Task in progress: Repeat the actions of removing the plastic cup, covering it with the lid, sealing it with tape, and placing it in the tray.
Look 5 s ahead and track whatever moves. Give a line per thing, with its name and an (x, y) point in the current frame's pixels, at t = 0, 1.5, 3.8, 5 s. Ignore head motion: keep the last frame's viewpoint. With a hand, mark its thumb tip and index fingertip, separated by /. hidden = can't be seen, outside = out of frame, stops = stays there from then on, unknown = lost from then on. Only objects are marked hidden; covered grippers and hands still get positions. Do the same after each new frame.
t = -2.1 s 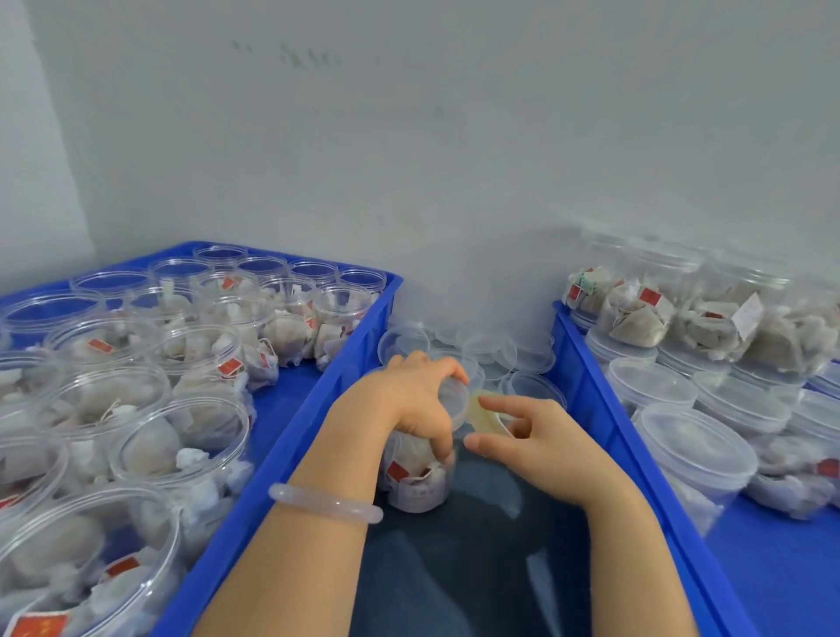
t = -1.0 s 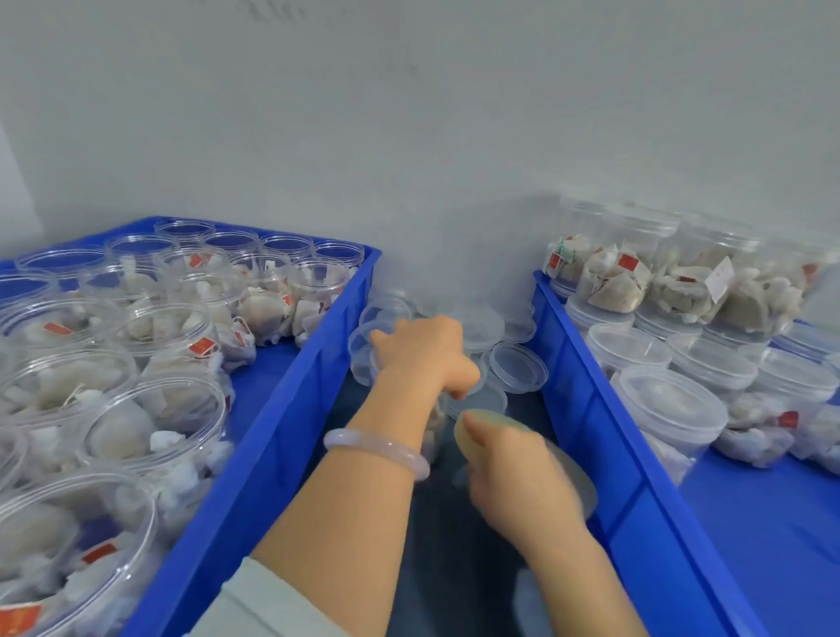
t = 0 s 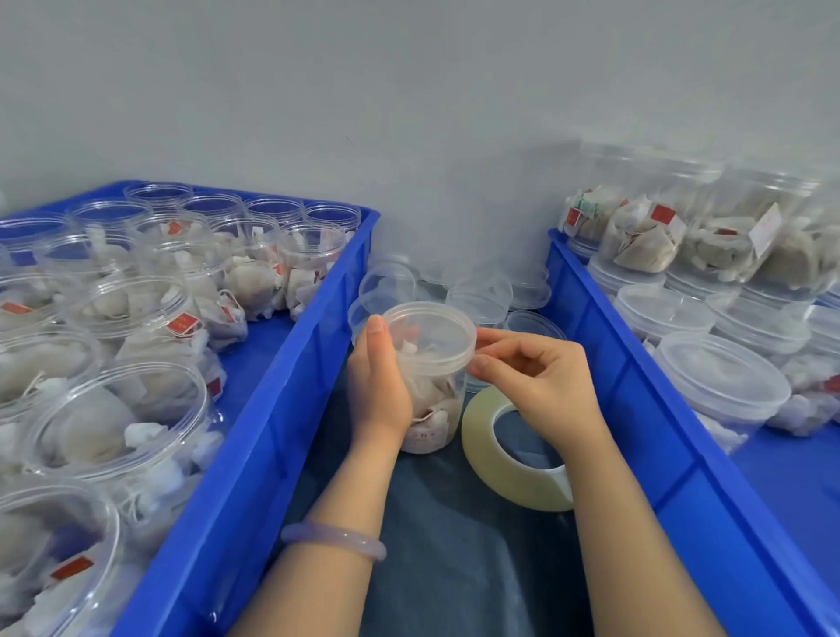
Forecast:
lidded clear cup of tea bags: (427, 378) (433, 386) hidden (759, 477)
clear plastic cup of tea bags: (129, 453) (129, 453) (125, 418) (409, 380)
left hand: (366, 321)/(412, 321) (386, 319)/(440, 327) (243, 431)/(265, 423) (360, 328)/(385, 304)
right hand: (473, 366)/(467, 361) (488, 307)/(471, 314) (172, 352)/(187, 368) (469, 333)/(467, 308)

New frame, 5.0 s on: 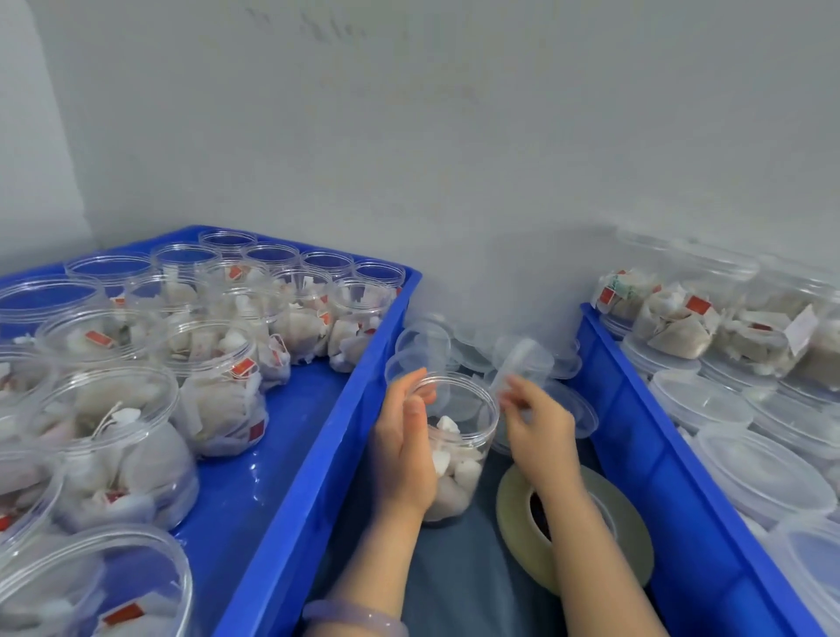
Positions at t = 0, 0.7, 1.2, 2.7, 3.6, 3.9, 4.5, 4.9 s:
clear plastic cup of tea bags: (450, 447) (467, 465) (467, 469) (463, 466) (463, 472) (453, 465) (468, 459) (453, 428)
translucent round plastic lid: (521, 370) (470, 412) (472, 414) (467, 418) (468, 421) (463, 411) (472, 415) (456, 392)
left hand: (412, 391)/(432, 368) (406, 394)/(458, 395) (406, 395)/(458, 406) (414, 387)/(464, 391) (414, 388)/(457, 386) (428, 399)/(448, 419) (405, 399)/(455, 429) (473, 447)/(467, 454)
right hand: (504, 401)/(503, 376) (445, 365)/(441, 375) (429, 446)/(428, 393) (441, 458)/(444, 349) (434, 438)/(420, 389) (411, 413)/(444, 368) (427, 442)/(490, 372) (528, 561)/(535, 539)

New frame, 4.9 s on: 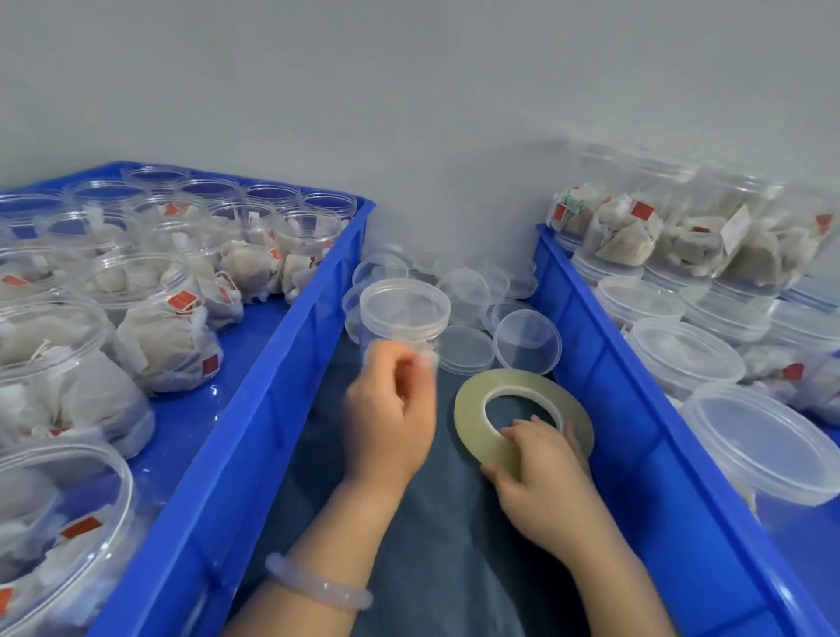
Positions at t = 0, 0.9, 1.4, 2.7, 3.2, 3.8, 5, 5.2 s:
roll of clear yellowish tape: (522, 420) (531, 407) (520, 408) (469, 335) (471, 335) (510, 234) (527, 272) (538, 297)
clear plastic cup of tea bags: (402, 339) (402, 339) (402, 339) (409, 340) (409, 345) (438, 330) (436, 340) (428, 357)
translucent round plastic lid: (404, 307) (404, 307) (404, 307) (407, 308) (409, 311) (443, 256) (439, 271) (434, 281)
left hand: (421, 354)/(417, 363) (463, 393)/(476, 393) (468, 398)/(473, 407) (463, 355)/(392, 289) (457, 341)/(389, 290) (456, 273)/(436, 236) (468, 294)/(441, 240) (446, 280)/(442, 256)
right hand: (482, 454)/(489, 437) (477, 431)/(480, 405) (476, 433)/(479, 403) (442, 342)/(446, 345) (441, 332)/(446, 339) (515, 285)/(487, 248) (465, 288)/(457, 248) (498, 308)/(468, 261)

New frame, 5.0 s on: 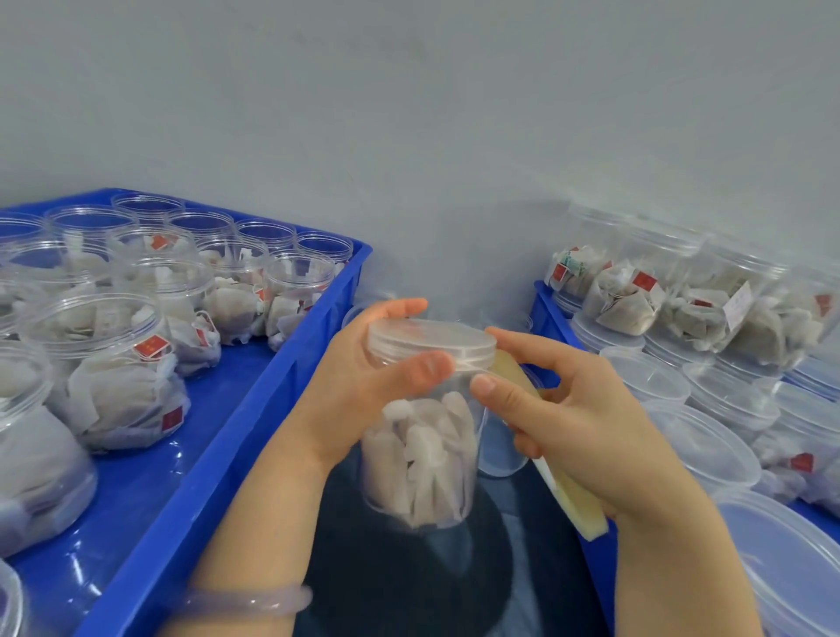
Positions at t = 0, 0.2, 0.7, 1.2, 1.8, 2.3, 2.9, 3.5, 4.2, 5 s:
roll of clear yellowish tape: (551, 453) (565, 465) (540, 469) (529, 456) (536, 500) (561, 470) (545, 468) (574, 466) (526, 468) (525, 467)
clear plastic cup of tea bags: (424, 423) (413, 443) (430, 454) (416, 421) (416, 446) (411, 408) (441, 438) (424, 434) (433, 422) (428, 426)
translucent round plastic lid: (432, 341) (426, 353) (437, 359) (426, 339) (444, 360) (421, 330) (461, 350) (450, 353) (451, 345) (443, 339)
left hand: (463, 381)/(436, 305) (439, 367)/(436, 322) (441, 373)/(451, 319) (456, 366)/(424, 287) (464, 393)/(459, 296) (470, 348)/(400, 274) (466, 362)/(448, 322) (483, 375)/(445, 311) (496, 408)/(425, 262) (477, 391)/(441, 303)
right hand: (460, 374)/(454, 328) (498, 409)/(464, 336) (463, 391)/(455, 357) (453, 399)/(453, 330) (469, 422)/(450, 387) (495, 407)/(490, 386) (470, 397)/(497, 366) (510, 417)/(484, 340) (472, 415)/(465, 351) (475, 386)/(464, 355)

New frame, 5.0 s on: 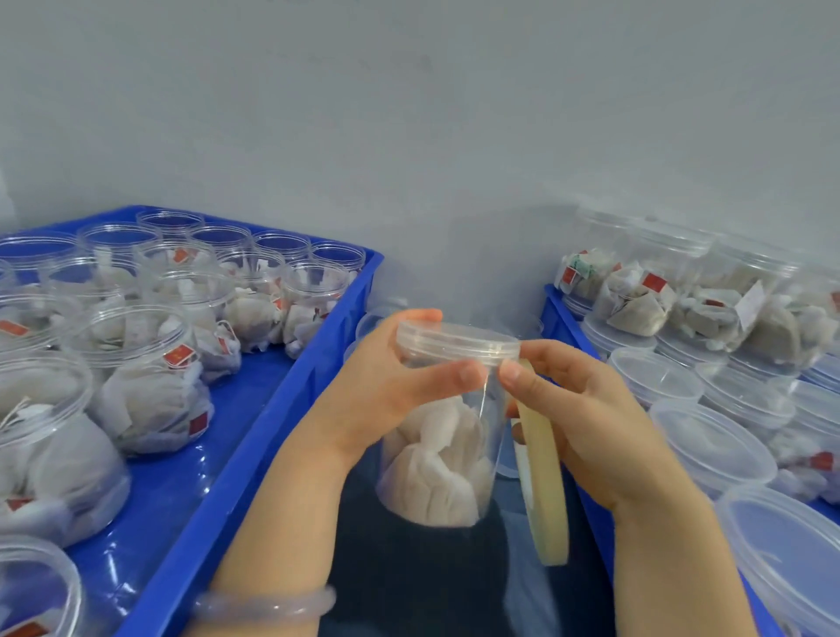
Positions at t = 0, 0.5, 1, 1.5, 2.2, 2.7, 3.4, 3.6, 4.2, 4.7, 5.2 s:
roll of clear yellowish tape: (539, 462) (532, 481) (528, 485) (563, 454) (533, 520) (520, 537) stops
clear plastic cup of tea bags: (445, 427) (425, 454) (416, 474) (417, 471) (420, 446) (412, 431) (412, 434) (412, 434) (409, 440) (407, 443) outside
translucent round plastic lid: (458, 343) (437, 399) hidden hidden (446, 398) (417, 385) (418, 392) (417, 390) (415, 390) (417, 394) outside
left hand: (492, 390)/(454, 308) (476, 455)/(437, 331) (458, 452)/(475, 397) (455, 425)/(468, 403) (488, 328)/(464, 314) (369, 353)/(402, 350) (371, 359)/(408, 365) (372, 360)/(412, 366) (385, 354)/(420, 353) (403, 358)/(413, 351) outside
right hand: (490, 387)/(478, 358) (460, 479)/(452, 376) (449, 467)/(496, 380) (460, 455)/(487, 366) (423, 532)/(455, 461) (452, 421)/(459, 406) (467, 431)/(467, 438) (462, 419)/(460, 420) (462, 334)/(442, 351) (453, 379)/(438, 357) outside

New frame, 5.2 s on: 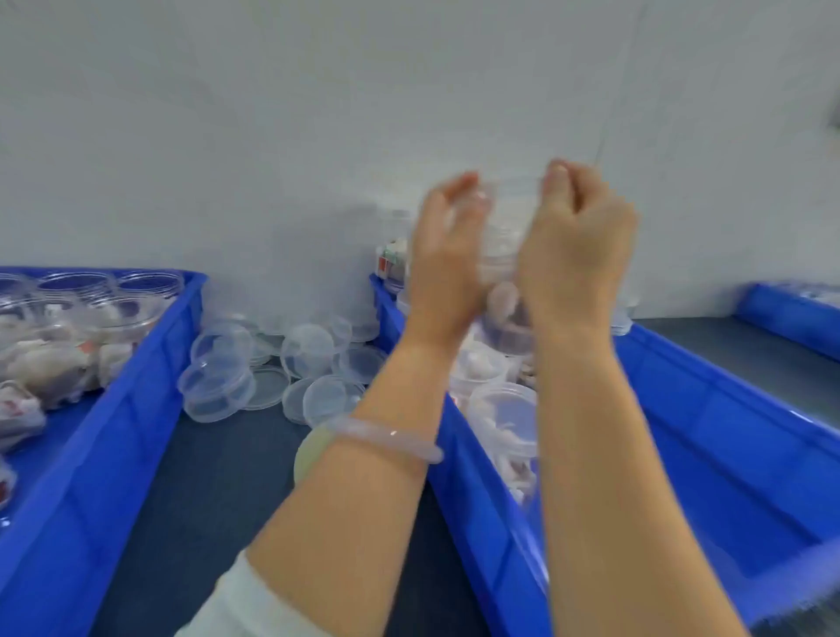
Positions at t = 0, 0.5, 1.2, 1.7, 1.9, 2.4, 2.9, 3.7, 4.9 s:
clear plastic cup of tea bags: (507, 269) (531, 371) (530, 369) (530, 367) (530, 367) (530, 367) hidden hidden hidden
clear plastic cup of tea bags: hidden hidden outside (169, 402) (238, 404) (240, 416) (249, 429) (259, 428) (269, 429)
translucent round plastic lid: (514, 197) hidden hidden (529, 357) (529, 357) (529, 357) hidden hidden hidden
translucent round plastic lid: hidden hidden hidden hidden (345, 363) (322, 360) (203, 380) (227, 385) (231, 386)
left hand: (478, 204)/(481, 184) (517, 350)/(529, 349) outside (258, 249)/(255, 252) (228, 342)/(211, 331) (199, 379)/(198, 352) (184, 387)/(225, 370) (191, 380)/(245, 365) (202, 387)/(245, 385)
right hand: (562, 167)/(540, 161) (541, 352)/(539, 351) (16, 408)/outside (214, 300)/(219, 287) (243, 433)/(250, 375) (322, 346)/(326, 346) (177, 384)/(172, 367) (213, 421)/(222, 351) (211, 419)/(231, 348)

